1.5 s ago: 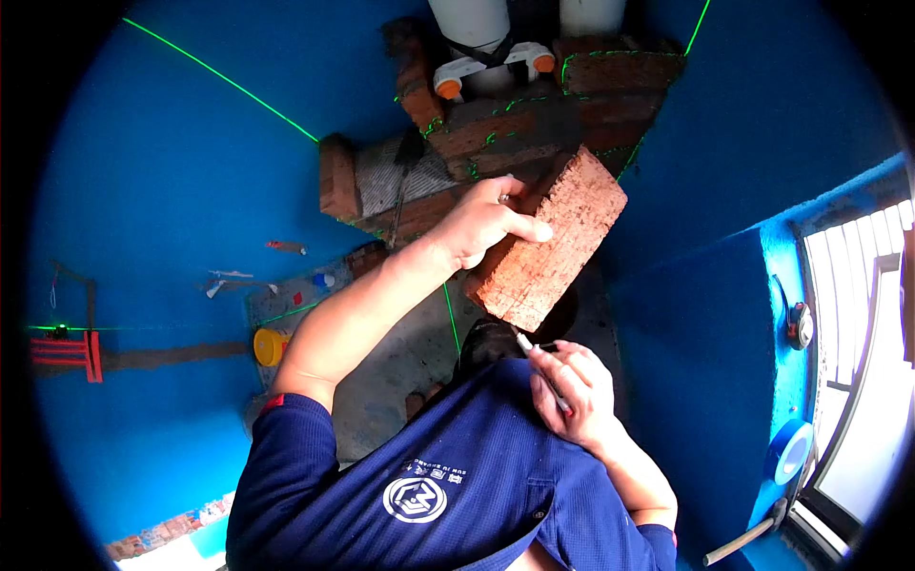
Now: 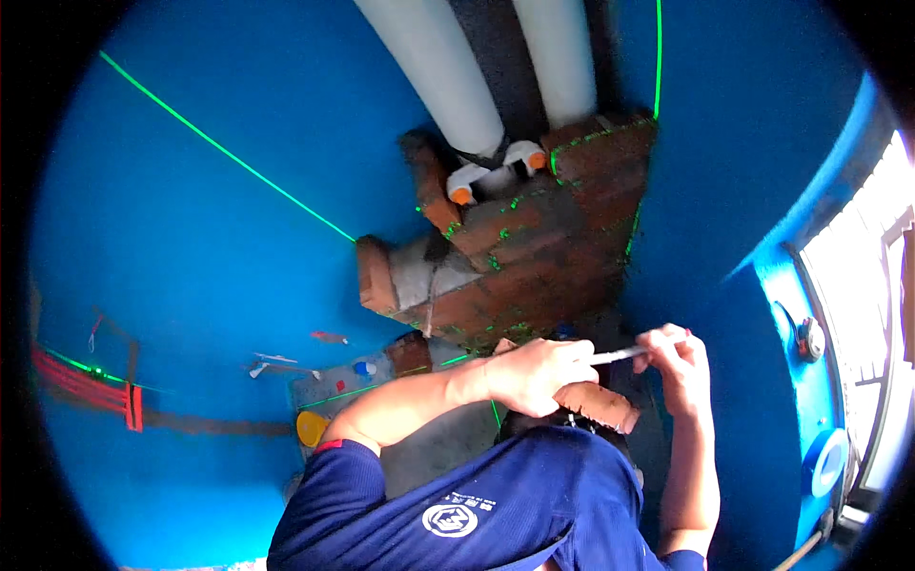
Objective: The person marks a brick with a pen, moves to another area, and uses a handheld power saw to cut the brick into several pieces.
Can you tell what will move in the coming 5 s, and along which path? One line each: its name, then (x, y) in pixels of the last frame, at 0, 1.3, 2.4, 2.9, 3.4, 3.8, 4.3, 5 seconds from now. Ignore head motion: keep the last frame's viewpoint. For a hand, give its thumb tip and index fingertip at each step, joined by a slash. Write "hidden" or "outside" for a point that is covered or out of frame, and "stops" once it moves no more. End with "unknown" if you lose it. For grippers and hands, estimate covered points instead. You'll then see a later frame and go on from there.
red clay brick: (579, 397) (588, 380) (413, 486) (433, 538) (423, 529) (393, 529) outside outside
marking pen: (615, 355) (828, 397) hidden hidden hidden hidden hidden hidden
left hand: (559, 400)/(591, 379) (553, 383)/(583, 362) (419, 483)/(415, 484) (431, 538)/(426, 543) (418, 528)/(428, 539) (385, 522)/(397, 529) (359, 556)/(372, 560) outside
right hand: (656, 331)/(646, 341) (833, 396)/(838, 392) (562, 413)/(571, 418) (473, 362)/(477, 369) (344, 374)/(347, 374) (266, 489)/(269, 487) (299, 545)/(300, 541) outside

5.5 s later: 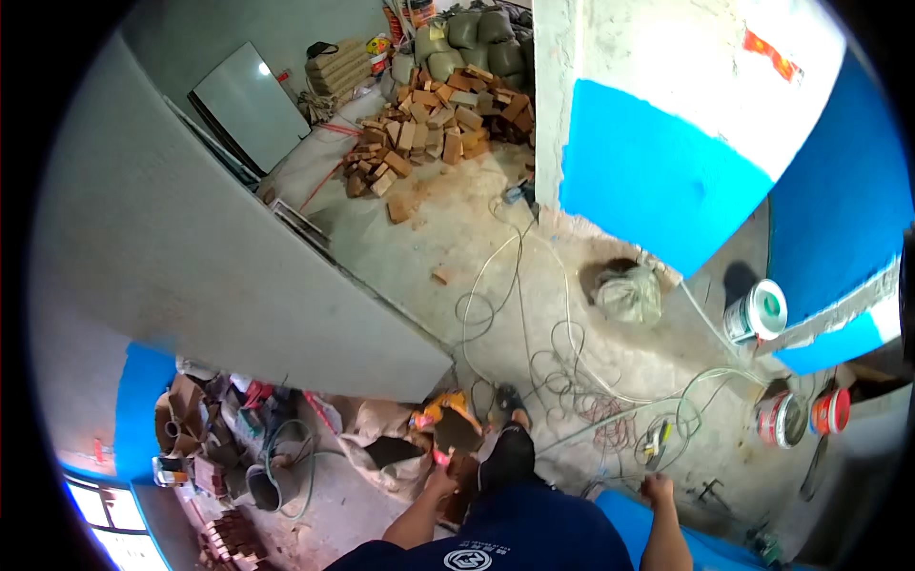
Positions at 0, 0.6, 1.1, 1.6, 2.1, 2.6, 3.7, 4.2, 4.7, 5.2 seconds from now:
red clay brick: (459, 487) (438, 421) (401, 340) (375, 270) (357, 216) hidden hidden (532, 198) (643, 303) (651, 360)
handheld power saw: (516, 193) (516, 193) (516, 193) (516, 193) (516, 193) (507, 189) (458, 266) (464, 334) (499, 418) (637, 428)
left hand: (460, 483)/(445, 462) (438, 424)/(423, 412) (423, 333)/(410, 329) (413, 222)/(415, 220) (358, 215)/(356, 212) (349, 244)/(339, 244) (436, 151)/(449, 150) (525, 192)/(540, 193) (642, 293)/(650, 300) (648, 358)/(654, 364)
right hand: (644, 471)/(643, 473) (601, 341)/(600, 349) (563, 235)/(561, 238) (520, 210)/(524, 220) (497, 209)/(503, 220) (532, 208)/(521, 215) (425, 294)/(429, 299) (440, 356)/(439, 355) (475, 430)/(473, 428) (622, 445)/(620, 448)

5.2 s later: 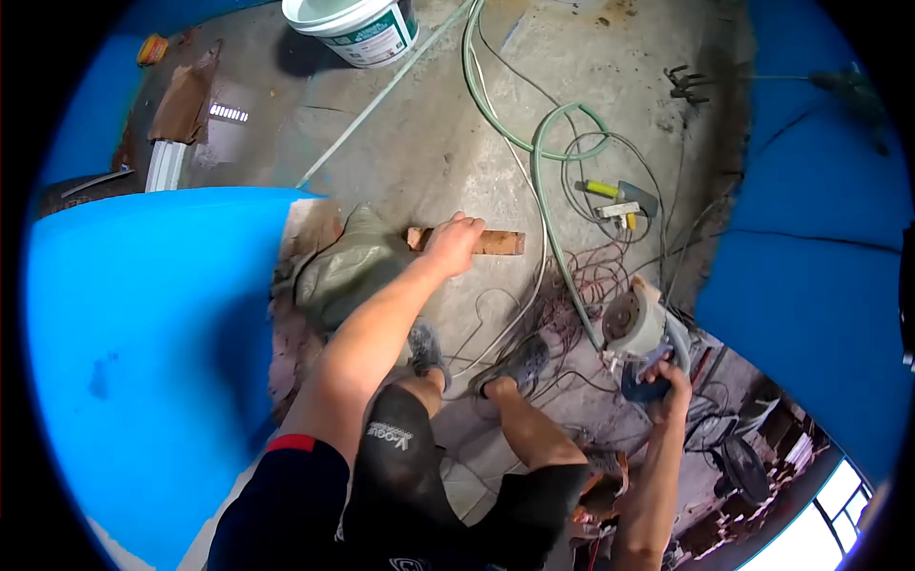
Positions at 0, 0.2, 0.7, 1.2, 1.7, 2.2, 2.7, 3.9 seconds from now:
red clay brick: (469, 241) (490, 219) (501, 209) (497, 223) stops
handheld power saw: (643, 340) (615, 264) (581, 229) (567, 225) (552, 232) (548, 232) (548, 233) (543, 258)
left hand: (466, 249)/(478, 231) (485, 223)/(498, 209) (496, 208)/(512, 185) (487, 228)/(501, 213) (486, 234)/(496, 225) (489, 233)/(497, 224) (488, 234)/(498, 223) (494, 234)/(505, 217)
right hand: (665, 364)/(666, 354) (631, 290)/(637, 281) (588, 256)/(591, 248) (572, 253)/(575, 244) (557, 256)/(560, 248) (553, 256)/(557, 249) (553, 255)/(557, 249) (555, 278)/(556, 273)

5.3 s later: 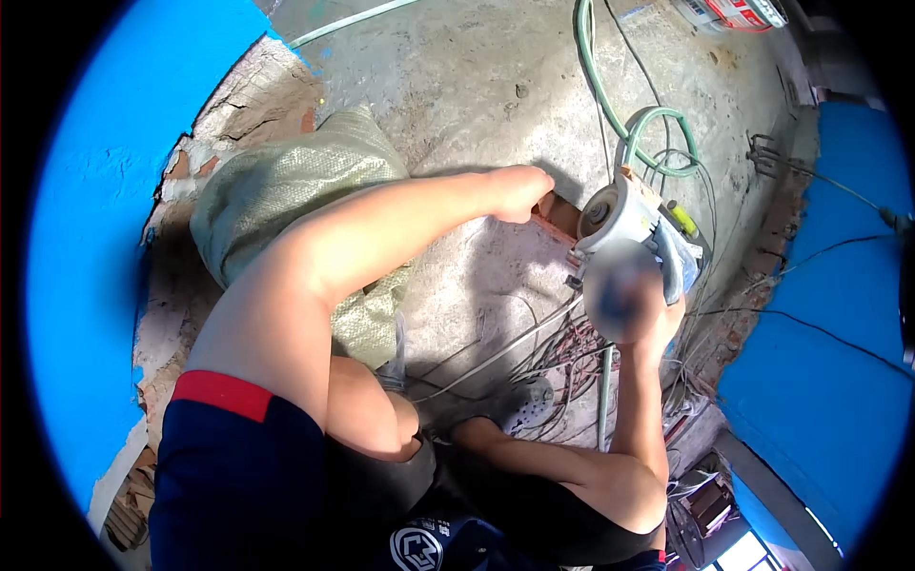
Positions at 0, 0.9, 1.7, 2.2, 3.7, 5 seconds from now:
red clay brick: (555, 213) (556, 212) (559, 212) (556, 213) (536, 198) (529, 198)
handheld power saw: (635, 243) (626, 238) (612, 248) (617, 240) (656, 277) (618, 222)
left hand: (523, 206)/(532, 201) (525, 206)/(537, 201) (529, 206)/(539, 200) (526, 212)/(537, 207) (515, 227)/(550, 166) (530, 213)/(544, 185)
right hand: (641, 281)/(646, 269) (635, 272)/(636, 264) (625, 276)/(625, 272) (632, 265)/(632, 262) (657, 310)/(658, 304) (624, 243)/(624, 238)

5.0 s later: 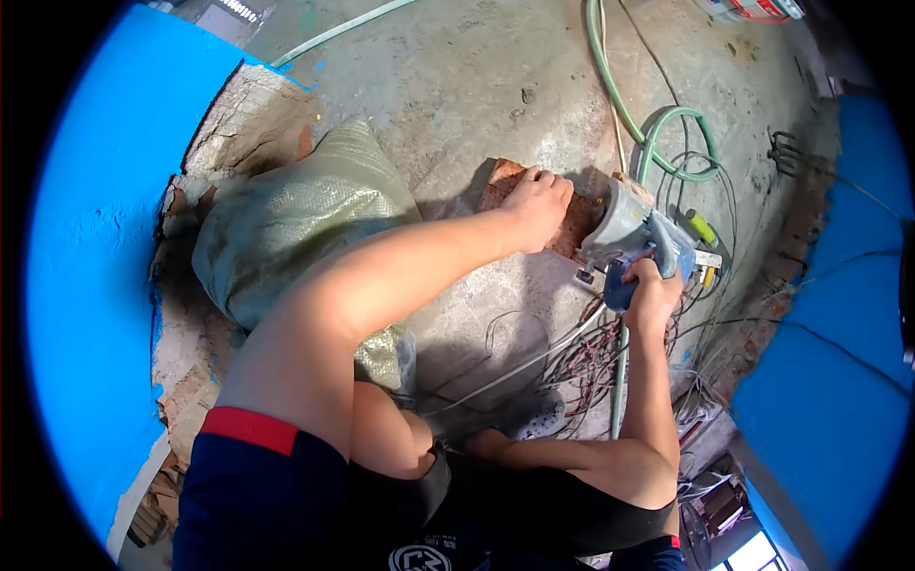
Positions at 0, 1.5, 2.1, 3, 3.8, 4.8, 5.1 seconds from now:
red clay brick: (546, 208) (546, 273) (546, 276) (547, 269) (535, 259) (561, 211) (562, 211)
handheld power saw: (636, 240) (640, 275) (631, 273) (671, 295) (678, 341) (622, 281) (617, 273)
left hand: (548, 224)/(562, 195) (506, 288)/(520, 244) (511, 280)/(527, 248) (522, 269)/(549, 226) (555, 251)/(573, 258) (529, 179)/(570, 163) (529, 178)/(569, 166)
right hand: (642, 262)/(642, 258) (651, 297)/(654, 290) (646, 293)/(645, 289) (684, 324)/(690, 318) (695, 374)/(698, 367) (622, 319)/(627, 309) (618, 312)/(622, 301)

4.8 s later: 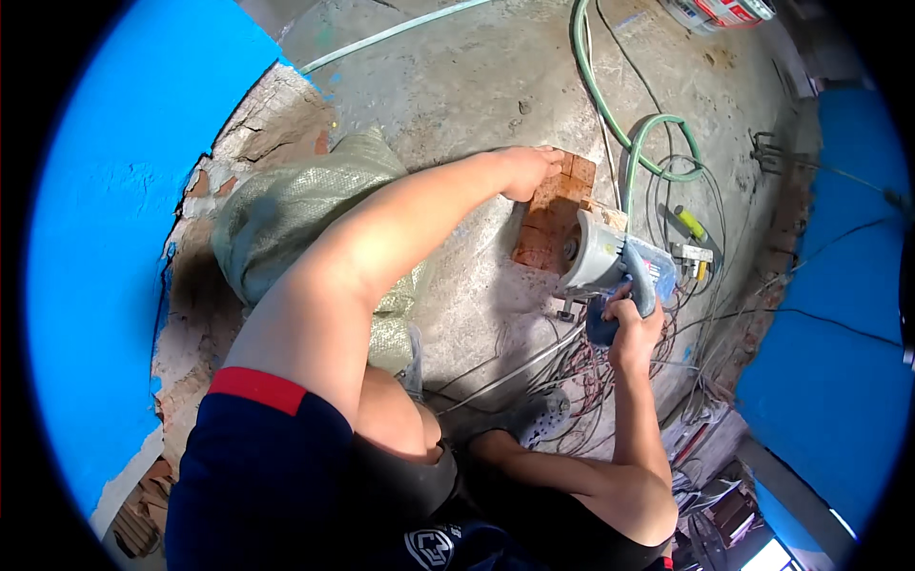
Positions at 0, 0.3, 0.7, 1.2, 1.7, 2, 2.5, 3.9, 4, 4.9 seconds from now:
handheld power saw: (615, 267) (610, 259) (606, 260) (596, 264) (642, 285) (636, 313) (642, 296) (615, 240) (618, 239) (651, 253)
left hand: (522, 183)/(559, 167) (521, 181)/(558, 170) (525, 182)/(559, 171) (518, 182)/(558, 168) (529, 175)/(561, 169) (552, 195)/(588, 204) (508, 231)/(524, 171) (509, 235)/(529, 172) (510, 238)/(531, 174) (498, 230)/(531, 177)
right hand: (618, 303)/(622, 293) (613, 296)/(616, 286) (609, 289)/(609, 283) (596, 287)/(596, 280) (647, 321)/(650, 314) (646, 348)/(648, 340) (646, 328)/(649, 319) (616, 265)/(615, 260) (618, 263)/(618, 257) (656, 281)/(657, 274)

